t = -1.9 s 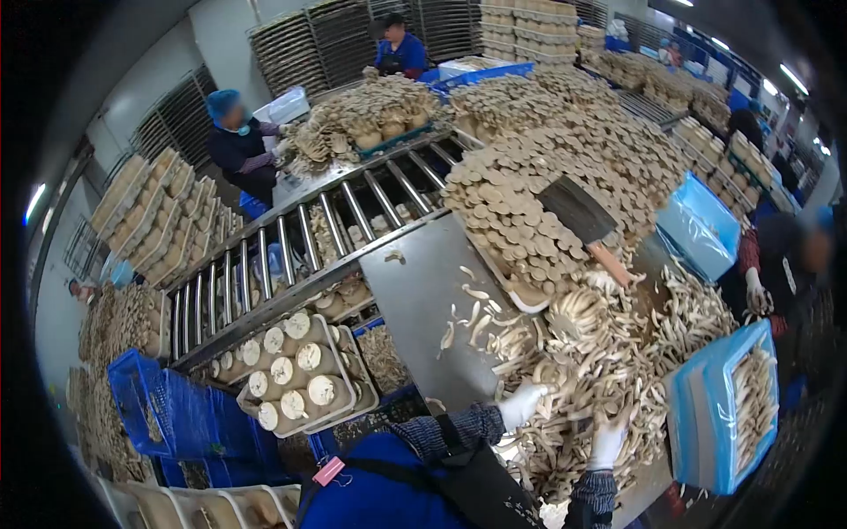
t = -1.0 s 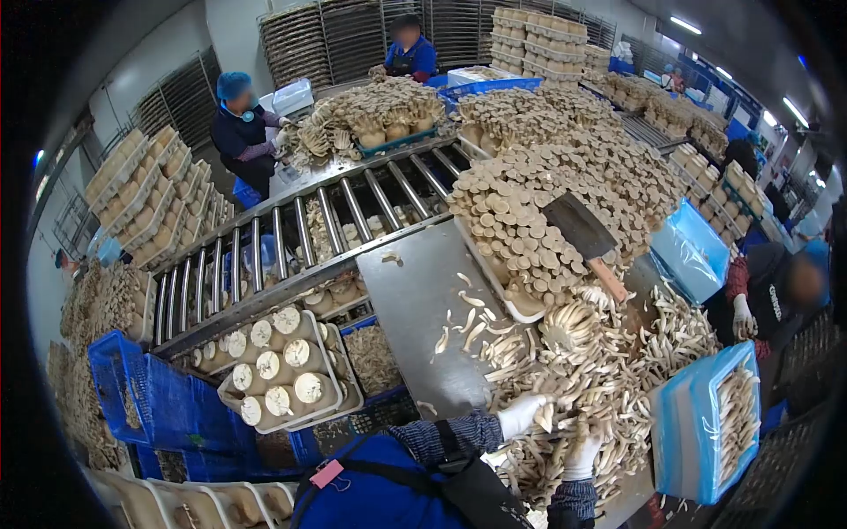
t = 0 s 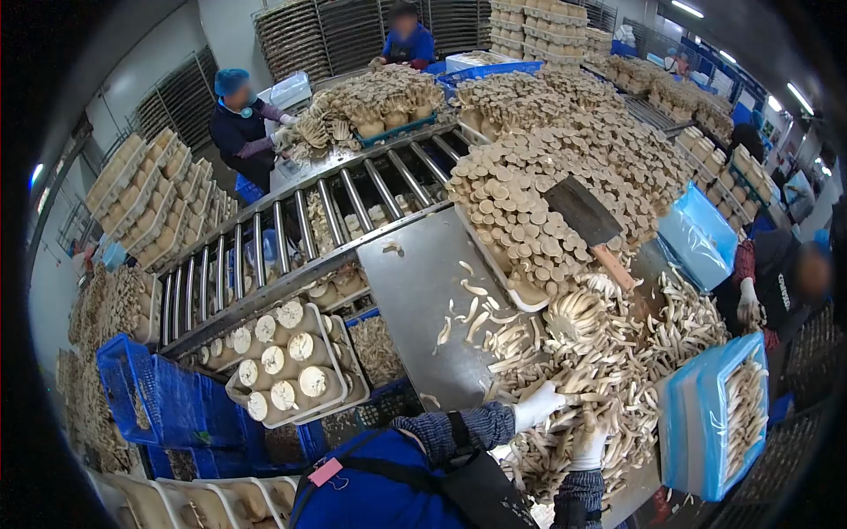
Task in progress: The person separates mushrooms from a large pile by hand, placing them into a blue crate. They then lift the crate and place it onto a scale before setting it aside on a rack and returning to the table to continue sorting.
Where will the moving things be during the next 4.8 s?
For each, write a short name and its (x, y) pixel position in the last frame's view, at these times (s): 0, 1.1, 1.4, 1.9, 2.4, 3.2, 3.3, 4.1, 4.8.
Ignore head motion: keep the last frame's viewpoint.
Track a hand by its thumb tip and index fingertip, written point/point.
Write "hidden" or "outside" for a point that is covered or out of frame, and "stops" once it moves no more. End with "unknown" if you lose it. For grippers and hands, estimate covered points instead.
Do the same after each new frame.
left hand: (574, 398)/(568, 391) (514, 354)/(513, 325) (533, 360)/(531, 332) (574, 400)/(582, 373) (580, 406)/(586, 389) (569, 407)/(575, 394) (539, 371)/(542, 357) (580, 401)/(587, 368) (557, 364)/(550, 335)
right hand: (585, 421)/(588, 405) (620, 395)/(640, 385) (554, 391)/(565, 377) (585, 391)/(583, 385) (590, 409)/(608, 393) (608, 420)/(617, 415) (618, 413)/(616, 412) (629, 393)/(629, 391) (601, 328)/(606, 334)

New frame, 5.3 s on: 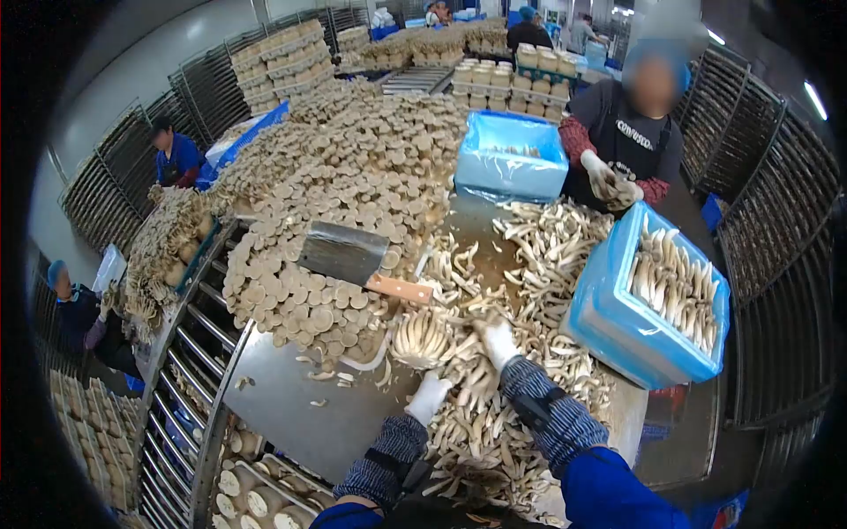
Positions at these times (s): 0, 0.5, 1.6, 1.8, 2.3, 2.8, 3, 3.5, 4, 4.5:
fan-shaped mushroom cluster: (422, 337) (422, 337) (422, 337) (422, 337) (423, 335) (430, 344) (448, 371) (472, 404) (453, 395) (463, 409)
left hand: (457, 375)/(458, 367) (502, 394)/(511, 396) (497, 431)/(507, 428) (499, 430)/(496, 408) (420, 346)/(391, 332) (430, 366)/(398, 338) (470, 400)/(438, 365) (475, 450)/(473, 423) (458, 439)/(456, 418) (460, 446)/(458, 422)
right hand: (477, 323)/(476, 322) (509, 371)/(516, 354) (508, 436)/(502, 417) (511, 437)/(502, 418) (542, 363)/(533, 365) (504, 396)/(520, 375) (462, 411)/(466, 391) (486, 421)/(493, 403) (507, 417)/(506, 408) (493, 428)/(493, 416)

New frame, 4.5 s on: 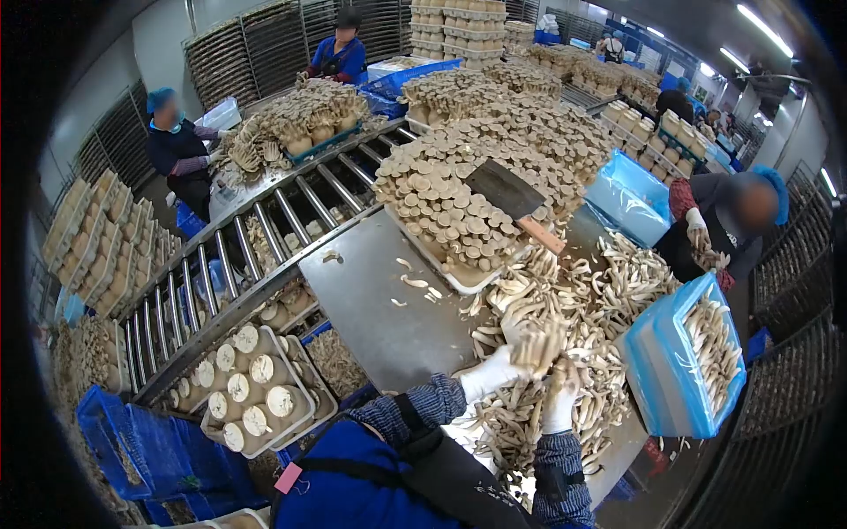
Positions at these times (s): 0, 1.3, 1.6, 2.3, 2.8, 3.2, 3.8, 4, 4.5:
fan-shaped mushroom cluster: (536, 349) (536, 345) (531, 356) (519, 354) (528, 366) (543, 363) (529, 360) (536, 366) (510, 346)
left hand: (534, 368)/(539, 350) (534, 368)/(537, 354) (517, 362)/(532, 353) (518, 368)/(514, 339) (533, 376)/(542, 362) (537, 388)/(542, 373) (532, 375)/(536, 354) (540, 380)/(546, 365) (521, 353)/(519, 346)
right hand: (562, 366)/(562, 360) (548, 355)/(546, 348) (544, 370)/(541, 358) (545, 365)/(543, 362) (538, 382)/(536, 363) (534, 371)/(534, 365) (590, 365)/(601, 357) (546, 365)/(552, 354) (551, 370)/(554, 363)

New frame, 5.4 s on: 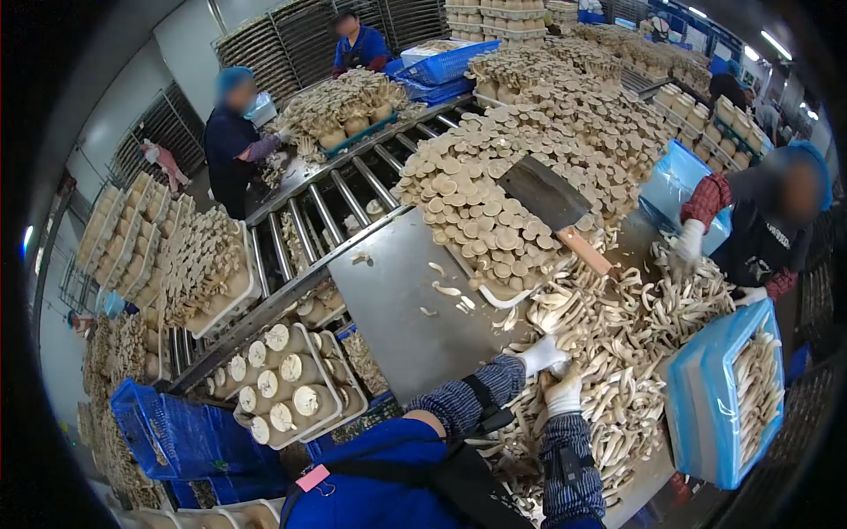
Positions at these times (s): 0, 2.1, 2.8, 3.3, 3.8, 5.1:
left hand: (565, 357)/(571, 335) (562, 401)/(576, 373) (549, 379)/(559, 356) (534, 348)/(533, 340) (550, 350)/(547, 334) (567, 315)/(567, 284)
right hand: (547, 370)/(564, 359) (568, 385)/(572, 369) (580, 380)/(582, 367) (633, 379)/(628, 373) (651, 377)/(659, 370) (603, 359)/(608, 348)

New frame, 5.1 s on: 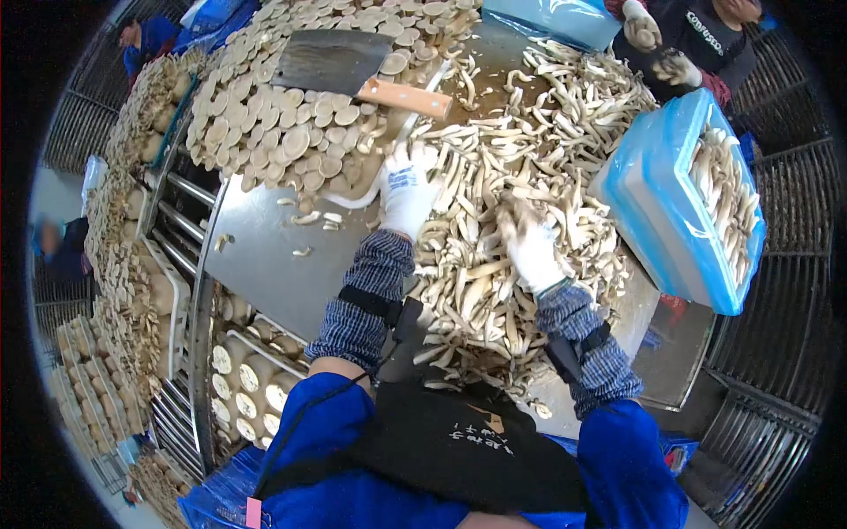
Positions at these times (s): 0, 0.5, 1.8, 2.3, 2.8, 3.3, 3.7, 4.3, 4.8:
long-stemmed mushroom cluster: (423, 156) (430, 183) (439, 187) (432, 191) (464, 259) (456, 277) (444, 260) (430, 261) (430, 262)
left hand: (437, 178)/(417, 144) (419, 211)/(412, 175) (464, 234)/(437, 197) (438, 218)/(409, 193) (459, 275)/(466, 253) (473, 327)/(458, 266) (466, 314)/(453, 263) (431, 300)/(446, 274) (433, 276)/(457, 258)
right hand: (505, 218)/(507, 200) (466, 280)/(472, 261) (557, 270)/(563, 258) (522, 293)/(547, 265) (479, 327)/(493, 300) (483, 354)/(499, 328) (514, 327)/(513, 312) (519, 305)/(522, 292) (486, 331)/(486, 302)

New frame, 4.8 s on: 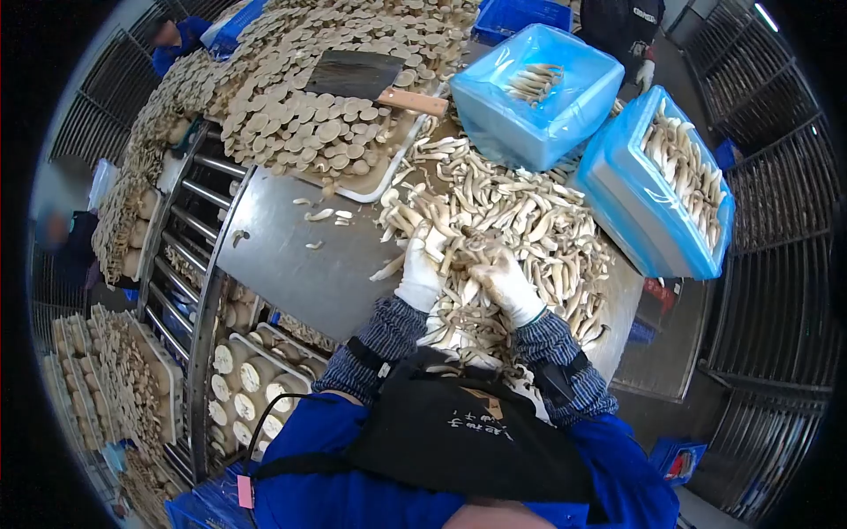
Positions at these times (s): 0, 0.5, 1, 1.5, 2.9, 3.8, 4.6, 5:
long-stemmed mushroom cluster: (426, 222) (428, 212) (458, 207) (431, 221) (503, 280) (501, 236) (490, 246) (483, 267)
left hand: (429, 224)/(448, 213) (445, 228)/(449, 221) (461, 222)/(466, 217) (459, 242)/(441, 224) (518, 296)/(514, 286) (513, 263)/(517, 265) (494, 253)/(506, 246) (482, 255)/(489, 256)
right hand: (475, 268)/(474, 247) (504, 234)/(506, 220) (491, 221)/(495, 217) (484, 266)/(506, 239) (528, 271)/(523, 258) (564, 263)/(562, 246) (520, 288)/(519, 267) (529, 261)/(525, 265)

